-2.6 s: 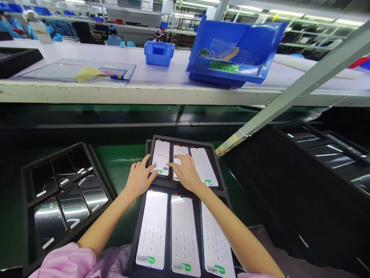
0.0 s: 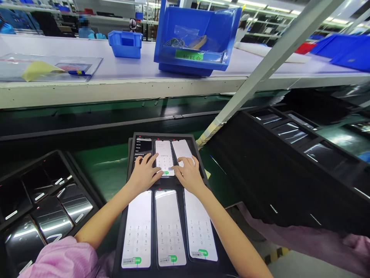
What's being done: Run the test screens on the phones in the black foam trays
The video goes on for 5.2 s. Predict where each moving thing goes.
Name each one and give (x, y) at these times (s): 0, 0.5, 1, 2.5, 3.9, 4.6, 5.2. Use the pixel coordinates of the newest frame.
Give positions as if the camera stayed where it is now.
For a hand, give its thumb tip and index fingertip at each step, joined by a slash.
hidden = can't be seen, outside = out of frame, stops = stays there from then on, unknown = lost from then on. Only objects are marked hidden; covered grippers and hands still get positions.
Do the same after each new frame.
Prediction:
left hand: (162, 171)/(160, 171) (185, 176)/(184, 170) (189, 174)/(186, 169) (185, 169)/(182, 166) (130, 220)/(124, 193) (128, 247)/(126, 206) (129, 237)/(123, 204)
right hand: (177, 166)/(171, 170) (204, 166)/(194, 166) (202, 166)/(194, 168) (201, 166)/(192, 165) (182, 242)/(168, 234) (153, 257)/(143, 252) (154, 258)/(142, 247)

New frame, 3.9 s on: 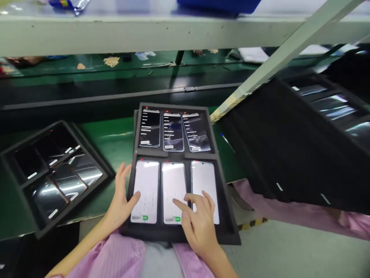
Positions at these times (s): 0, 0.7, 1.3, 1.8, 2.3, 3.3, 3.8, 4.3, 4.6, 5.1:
left hand: (137, 187)/(130, 164) (136, 208)/(132, 175) (136, 201)/(130, 173) (136, 208)/(134, 177) (154, 223)/(165, 208) (169, 233)/(171, 209) (168, 232)/(170, 208) (168, 229)/(169, 208) (168, 230)/(168, 207) (169, 234)/(170, 212)
right hand: (187, 209)/(173, 201) (159, 218)/(150, 213) (160, 219)/(149, 210) (157, 218)/(148, 214) (200, 219)/(185, 211) (193, 220)/(181, 210) (193, 204)/(185, 191) (189, 218)/(177, 208) (195, 222)/(182, 212) (197, 222)/(184, 215)

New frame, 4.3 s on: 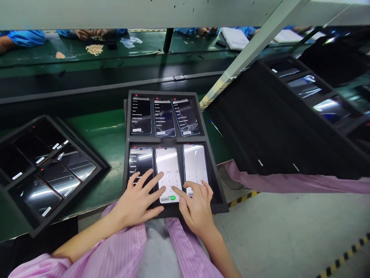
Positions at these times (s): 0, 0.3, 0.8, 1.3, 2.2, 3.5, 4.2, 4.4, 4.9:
left hand: (165, 207)/(165, 189) (165, 208)/(164, 189) (166, 212)/(166, 193) (168, 212)/(169, 191) (192, 205)/(192, 189) (192, 195)/(192, 184) (189, 195)/(192, 185) (169, 165)/(175, 158) (135, 116)/(125, 104)
right hand: (183, 195)/(172, 188) (189, 197)/(177, 192) (191, 198)/(179, 193) (214, 196)/(201, 187) (219, 196)/(207, 190) (220, 195)/(208, 189) (225, 195)/(211, 186) (226, 181)/(212, 175) (196, 118)/(185, 122)

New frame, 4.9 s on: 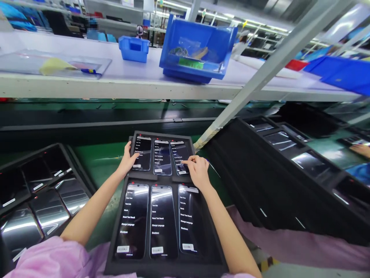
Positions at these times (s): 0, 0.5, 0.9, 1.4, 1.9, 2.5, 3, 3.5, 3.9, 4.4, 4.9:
left hand: (138, 152)/(131, 141) (138, 154)/(132, 142) (137, 155)/(131, 142) (135, 152)/(132, 142) (127, 216)/(121, 188) (128, 217)/(120, 192) (128, 214)/(118, 191) (127, 212)/(117, 192) (127, 210)/(118, 190) (132, 180)/(136, 171) (156, 149)/(158, 148)
right hand: (190, 160)/(181, 162) (175, 160)/(168, 160) (178, 161)/(169, 159) (180, 165)/(171, 163) (178, 230)/(166, 223) (182, 233)/(172, 225) (199, 235)/(189, 228) (202, 230)/(191, 222) (203, 228)/(196, 217) (198, 200)/(194, 191) (185, 144)/(177, 147)

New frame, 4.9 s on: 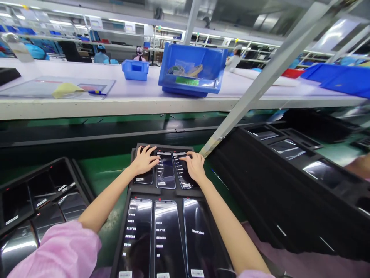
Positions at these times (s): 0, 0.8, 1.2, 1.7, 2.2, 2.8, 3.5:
left hand: (158, 161)/(161, 160) (136, 201)/(144, 198) (127, 222)/(136, 219) (131, 202)/(137, 194) (155, 162)/(149, 148) (153, 161)/(152, 147) (154, 155)/(156, 147)
right hand: (187, 156)/(179, 159) (190, 205)/(177, 205) (178, 221)/(166, 219) (182, 207)/(173, 201) (192, 173)/(195, 164) (188, 223)/(205, 209) (190, 229)/(205, 214)

